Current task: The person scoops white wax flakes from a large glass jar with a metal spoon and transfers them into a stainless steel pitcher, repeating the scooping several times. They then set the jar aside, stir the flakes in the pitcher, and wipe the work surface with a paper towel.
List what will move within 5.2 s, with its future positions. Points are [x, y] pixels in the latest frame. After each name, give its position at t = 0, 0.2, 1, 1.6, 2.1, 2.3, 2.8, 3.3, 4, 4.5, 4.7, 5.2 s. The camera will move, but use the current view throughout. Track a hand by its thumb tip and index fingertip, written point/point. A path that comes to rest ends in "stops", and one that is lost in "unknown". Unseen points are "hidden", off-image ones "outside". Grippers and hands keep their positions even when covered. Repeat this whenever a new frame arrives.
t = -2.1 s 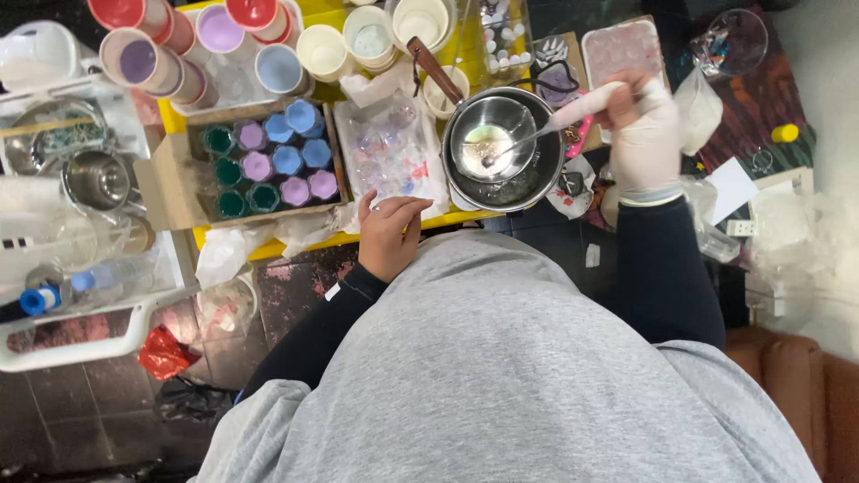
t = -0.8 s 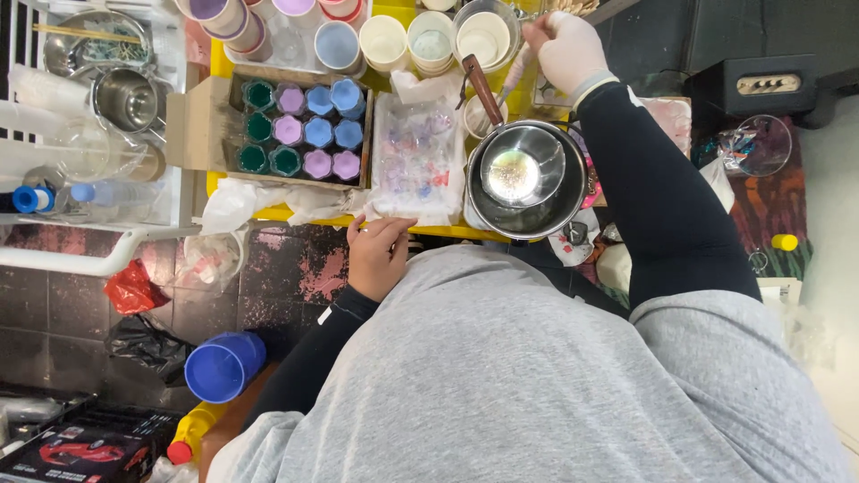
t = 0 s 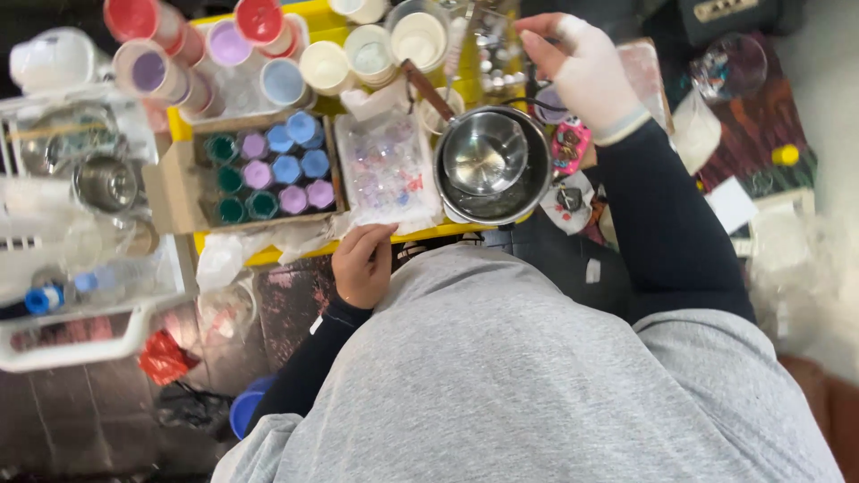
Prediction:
large glass jar of wax flakes: [654, 194] [654, 194] [654, 194] [654, 194] [650, 195] [652, 193] [668, 188] [688, 145] [503, 165] [430, 226] [422, 251] [408, 246]
round glass jar lid with knob: hidden hidden [713, 168] [713, 168] [710, 164] [712, 162] [835, 89] outside outside [493, 211] [484, 268] [426, 246]
left hand: [386, 235]/[391, 225] [450, 264]/[463, 259] [593, 237]/[600, 237] [538, 229]/[539, 228] [537, 239]/[537, 242] [537, 238]/[535, 241] [590, 201]/[603, 215] [571, 164]/[597, 172] [454, 159]/[479, 158] [399, 169]/[423, 179] [407, 165]/[425, 180] [449, 196]/[464, 210]
right hand: [526, 42]/[519, 32] [667, 94]/[650, 86] [622, 242]/[618, 250] [580, 226]/[611, 200] [593, 232]/[616, 199] [596, 239]/[617, 204] [650, 250]/[653, 195] [640, 218]/[663, 143] [486, 229]/[507, 168] [438, 281]/[445, 211] [441, 304]/[449, 236] [438, 293]/[432, 240]

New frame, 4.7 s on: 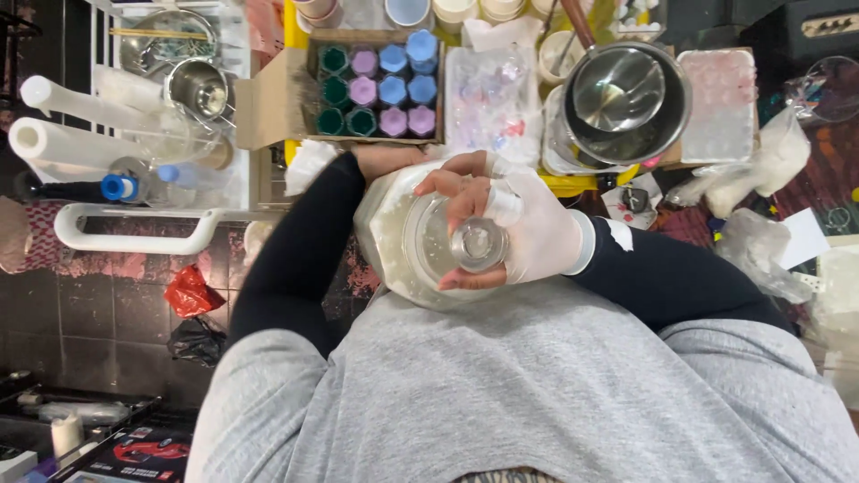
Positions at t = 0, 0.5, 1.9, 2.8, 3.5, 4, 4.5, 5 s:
large glass jar of wax flakes: [425, 233] [353, 189] [450, 227] [471, 227] [297, 224] [244, 211] [247, 205] [243, 193]
round glass jar lid with knob: [462, 240] [404, 213] [495, 230] [566, 130] [454, 151] [440, 114] [443, 114] [383, 92]
left hand: [427, 151]/[443, 168] [465, 184]/[479, 200] [483, 167]/[497, 176] [463, 183]/[478, 173] [364, 188]/[377, 188] [335, 181]/[351, 180] [344, 176]/[358, 172] [359, 171]/[378, 169]
right hand: [442, 289]/[455, 220] [441, 279]/[439, 224] [495, 259]/[498, 251] [555, 147]/[559, 134] [482, 161]/[489, 137] [436, 119]/[437, 100] [435, 117]/[437, 96] [352, 220]/[331, 203]

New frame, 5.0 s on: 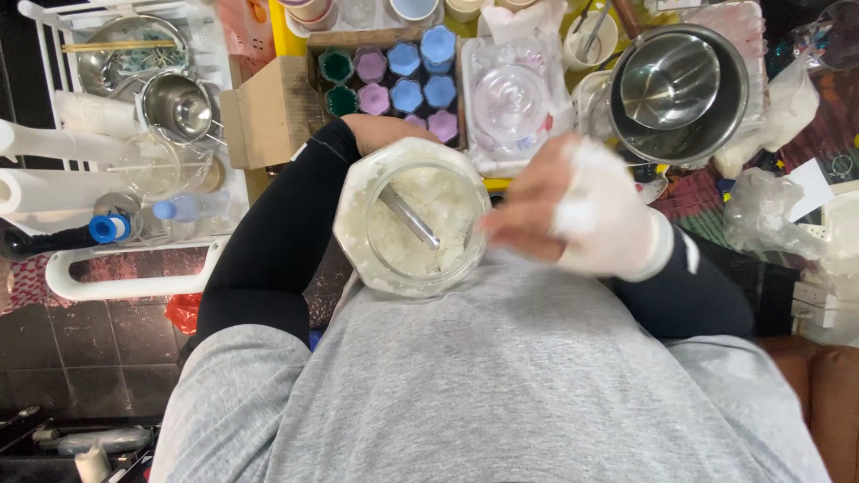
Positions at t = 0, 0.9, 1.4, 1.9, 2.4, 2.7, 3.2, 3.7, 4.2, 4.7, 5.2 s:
large glass jar of wax flakes: [411, 217] [473, 211] [501, 218] [480, 214] [454, 199] [447, 181] [442, 169] [446, 166] [444, 167] [433, 175] [430, 177]
metal scooping spoon: [408, 216] [510, 198] [561, 185] [560, 184] [521, 165] [522, 133] [519, 108] [528, 102] [585, 72] [621, 62] [599, 75]
left hand: [429, 164]/[444, 160] [494, 148]/[503, 153] [515, 158]/[526, 155] [499, 161]/[512, 161] [477, 144]/[488, 150] [474, 129]/[488, 132] [448, 125]/[470, 119] [455, 124]/[480, 117] [454, 121]/[477, 112] [439, 132]/[457, 128] [435, 132]/[450, 128]
right hand: [493, 235]/[484, 221] [550, 228]/[528, 217] [583, 211]/[576, 202] [572, 154]/[562, 158] [546, 127]/[529, 134] [568, 90]/[548, 96] [561, 62]/[545, 72] [572, 55]/[555, 63] [658, 15]/[635, 28] [670, 28]/[659, 34] [608, 108]/[615, 105]

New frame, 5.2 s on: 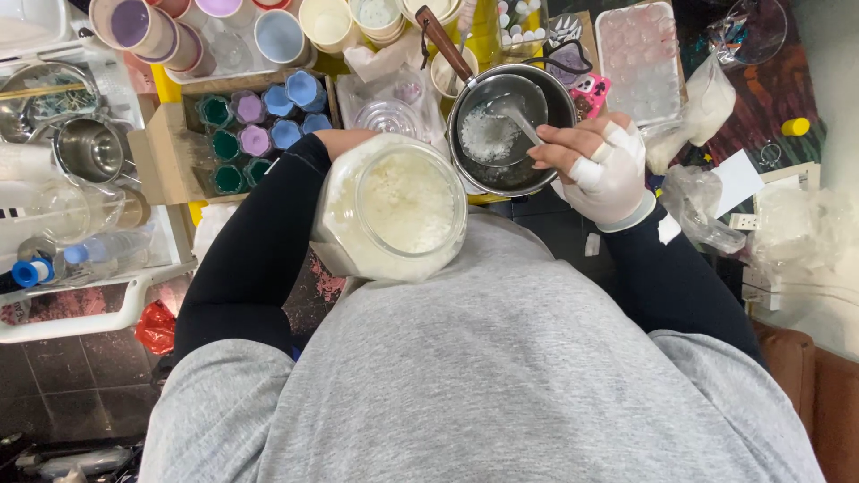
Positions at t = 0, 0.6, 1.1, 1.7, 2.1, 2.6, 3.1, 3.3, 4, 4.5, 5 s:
metal scooping spoon: [521, 125] [548, 95] [454, 172] [410, 185] [421, 178] [434, 159] [446, 149] [443, 156] [540, 84] [510, 132] [518, 134]
left hand: [390, 166]/[406, 160] [395, 168]/[412, 162] [398, 164]/[415, 157] [400, 168]/[415, 164] [400, 167]/[417, 162] [407, 162]/[428, 152] [407, 160]/[429, 147] [403, 158]/[421, 151] [398, 160]/[417, 153] [396, 160]/[414, 161] [395, 162]/[413, 162]
right hand: [534, 153]/[538, 153] [607, 76]/[594, 74] [527, 153]/[524, 159] [407, 181]/[411, 171] [429, 145]/[422, 154] [450, 115]/[442, 127] [466, 99]/[456, 115] [461, 109]/[452, 125] [592, 34]/[578, 47] [523, 168]/[521, 159] [531, 171]/[524, 167]

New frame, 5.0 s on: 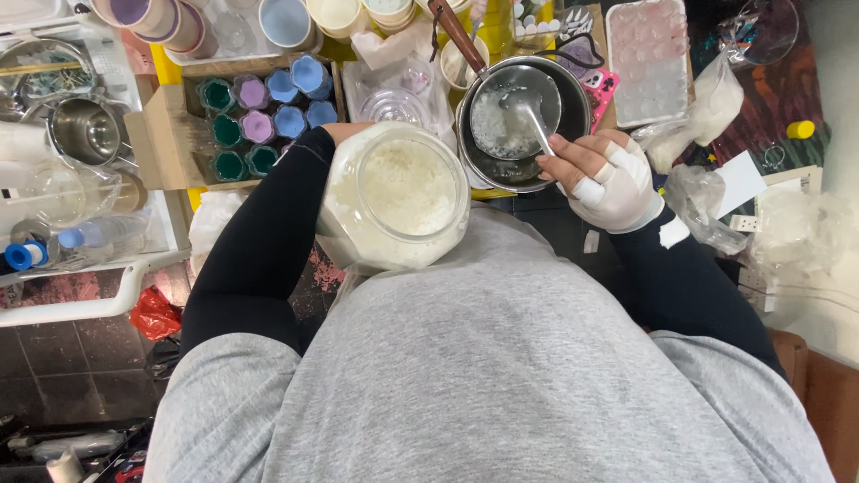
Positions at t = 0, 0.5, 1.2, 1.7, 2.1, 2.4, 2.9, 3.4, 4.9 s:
large glass jar of wax flakes: [395, 197] [400, 199] [396, 209] [400, 207] [407, 206] [413, 199] [411, 195] [403, 196] [397, 212]
metal scooping spoon: [536, 126] [554, 101] [406, 192] [416, 184] [450, 170] [465, 163] [470, 156] [553, 97] [550, 119]
left hand: [402, 151]/[420, 152] [406, 149]/[424, 149] [401, 160]/[420, 151] [409, 159]/[428, 152] [412, 159]/[432, 150] [415, 156]/[438, 144] [416, 153]/[438, 140] [408, 153]/[428, 144] [417, 158]/[436, 160]
right hand: [546, 164]/[541, 159] [671, 95]/[648, 89] [407, 190]/[409, 182] [431, 146]/[420, 151] [479, 124]/[466, 134] [496, 120]/[481, 131] [501, 111]/[488, 125] [628, 43]/[612, 50] [658, 121]/[633, 117]

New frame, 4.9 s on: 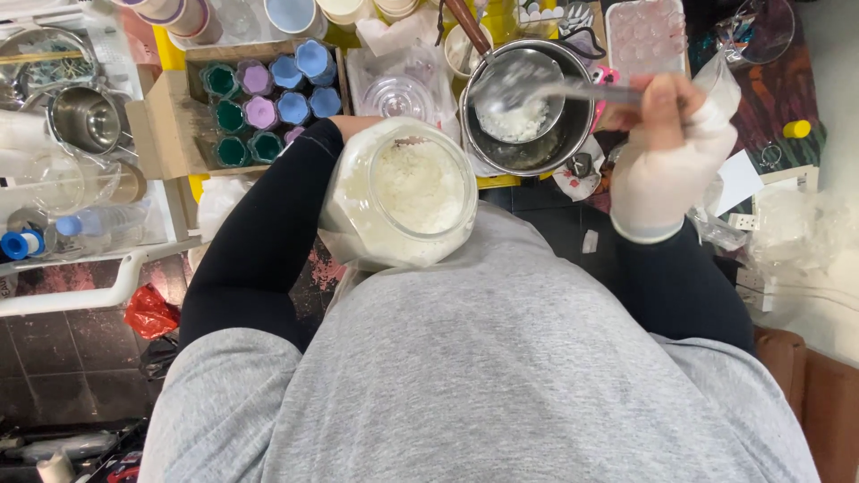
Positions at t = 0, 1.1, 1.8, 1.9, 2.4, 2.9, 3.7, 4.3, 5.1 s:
large glass jar of wax flakes: [399, 195] [406, 201] [414, 195] [415, 194] [417, 189] [409, 194] [395, 200] [399, 197] [402, 204]
metal scooping spoon: [556, 90] [425, 186] [463, 156] [468, 153] [475, 152] [509, 122] [547, 109] [557, 104] [424, 183]
left hand: [419, 139]/[439, 143] [421, 149]/[440, 142] [418, 152]/[436, 144] [418, 151]/[435, 143] [422, 147]/[438, 144] [417, 148]/[436, 141] [404, 146]/[422, 145] [404, 154]/[423, 146] [408, 155]/[425, 145]
right hand: [665, 89]/[640, 87] [433, 156]/[425, 162] [493, 115]/[480, 125] [499, 110]/[487, 124] [506, 108]/[493, 122] [565, 70]/[548, 83] [572, 119]/[569, 119] [577, 136]/[580, 140] [446, 208]/[431, 202]

